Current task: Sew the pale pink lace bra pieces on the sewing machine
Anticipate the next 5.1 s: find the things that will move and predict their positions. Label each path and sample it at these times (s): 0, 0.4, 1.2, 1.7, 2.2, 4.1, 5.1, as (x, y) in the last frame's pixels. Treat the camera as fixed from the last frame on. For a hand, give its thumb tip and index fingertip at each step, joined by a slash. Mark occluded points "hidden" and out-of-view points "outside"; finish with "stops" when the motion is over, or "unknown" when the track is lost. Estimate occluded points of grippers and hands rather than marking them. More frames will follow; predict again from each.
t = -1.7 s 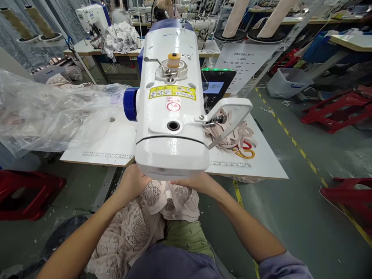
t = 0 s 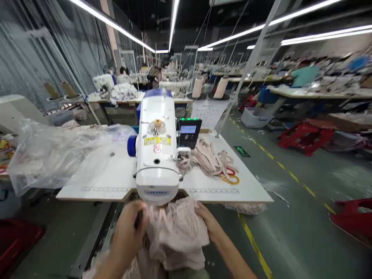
pale pink lace bra: (174, 231) (188, 240) (162, 222) (164, 221) (169, 226) (182, 213) (182, 213)
pale pink lace bra: (137, 267) (137, 267) (137, 267) (137, 267) (137, 267) outside (166, 248)
left hand: (146, 212)/(148, 208) (178, 254)/(179, 234) (153, 200)/(154, 201) (149, 200)/(150, 202) (165, 255)/(151, 228) outside (176, 235)/(159, 247)
right hand: (192, 206)/(188, 203) (168, 259)/(169, 264) (164, 205)/(180, 211) (167, 205)/(180, 213) (179, 211)/(187, 223) unknown

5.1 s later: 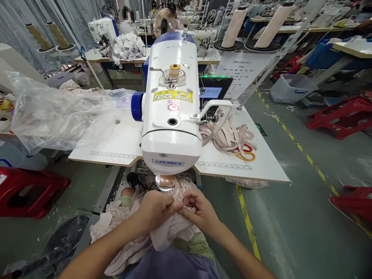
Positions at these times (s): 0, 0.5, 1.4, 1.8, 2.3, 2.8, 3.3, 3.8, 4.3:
pale pink lace bra: (171, 221) (169, 190) (171, 191) (177, 197) (179, 203) (168, 192) (169, 187) stops
left hand: (179, 204)/(162, 212) (160, 174)/(149, 185) (152, 173)/(146, 179) (153, 173)/(150, 177) (196, 260)/(196, 226) (164, 180)/(153, 190) (156, 172)/(150, 176) stops
right hand: (179, 209)/(178, 197) (172, 177)/(174, 175) unknown

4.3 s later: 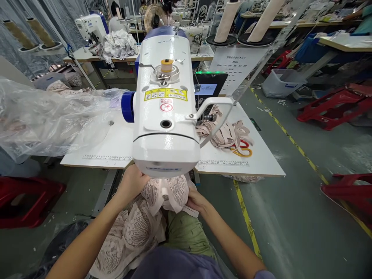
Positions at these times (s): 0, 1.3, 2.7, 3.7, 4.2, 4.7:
pale pink lace bra: (166, 194) (169, 200) (170, 198) (176, 198) (170, 199) (180, 200)
pale pink lace bra: (128, 236) (128, 236) (128, 236) (128, 236) (123, 245) (161, 275)
left hand: (150, 174)/(145, 180) (156, 176)/(155, 180) unknown
right hand: (180, 191)/(173, 186) (167, 179)/(180, 187) (182, 184)/(189, 193) (173, 213)/(171, 190) (174, 212)/(173, 192) (169, 278)/(176, 271)

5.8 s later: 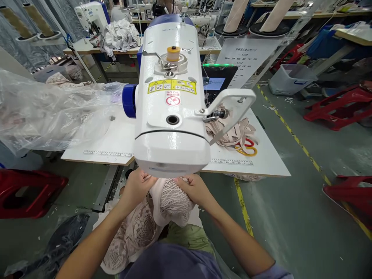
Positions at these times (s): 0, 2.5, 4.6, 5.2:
pale pink lace bra: (171, 201) (165, 233) (167, 194) (180, 193)
right hand: (174, 177)/(189, 186) (176, 227)/(177, 228) (184, 189)/(174, 180) (208, 184)/(204, 182)

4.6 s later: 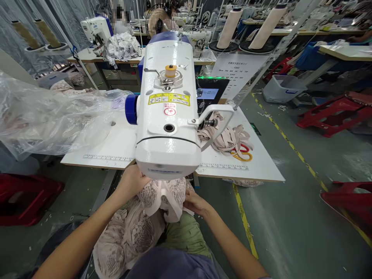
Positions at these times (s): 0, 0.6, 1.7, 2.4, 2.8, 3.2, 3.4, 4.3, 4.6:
pale pink lace bra: (166, 198) (178, 198) (166, 198) (168, 198) (170, 198) (181, 196) stops
pale pink lace bra: (128, 236) (128, 236) (128, 236) (128, 236) (128, 236) (128, 236) (128, 236) (113, 278) (157, 270)
left hand: (153, 173)/(141, 178) (150, 189)/(151, 180) (151, 176)/(156, 172) (164, 220)/(153, 196) unknown
right hand: (182, 193)/(172, 185) (205, 188)/(202, 187) (167, 179)/(175, 184) (183, 184)/(191, 196) (186, 192)/(189, 201) (218, 194)/(223, 199) (190, 196)/(193, 184) unknown

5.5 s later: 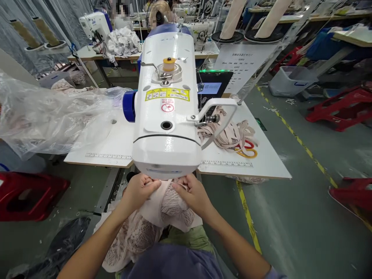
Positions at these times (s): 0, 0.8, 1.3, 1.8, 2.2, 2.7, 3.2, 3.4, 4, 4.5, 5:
pale pink lace bra: (169, 204) (167, 200) (170, 201) (183, 206) (174, 221) (168, 197) (172, 194) (172, 196) (170, 195) (180, 191) (182, 227)
left hand: (161, 182)/(146, 193) (154, 177)/(148, 183) (150, 176)/(141, 181) (190, 241)/(197, 220) (174, 211)/(166, 219) (159, 177)/(150, 185) (159, 170)/(154, 176) (156, 171)/(153, 174) (153, 175)/(146, 183) (151, 177)/(149, 177) (175, 212)/(165, 214)
right hand: (173, 182)/(172, 177) (175, 181)/(172, 169) (187, 204)/(182, 208) (201, 217)/(201, 228) (184, 213)/(177, 209) (172, 182)/(176, 185) (172, 177)/(176, 179) (173, 177)/(176, 174) (182, 190)/(175, 188) (206, 179)/(200, 176) (174, 209)/(168, 212)

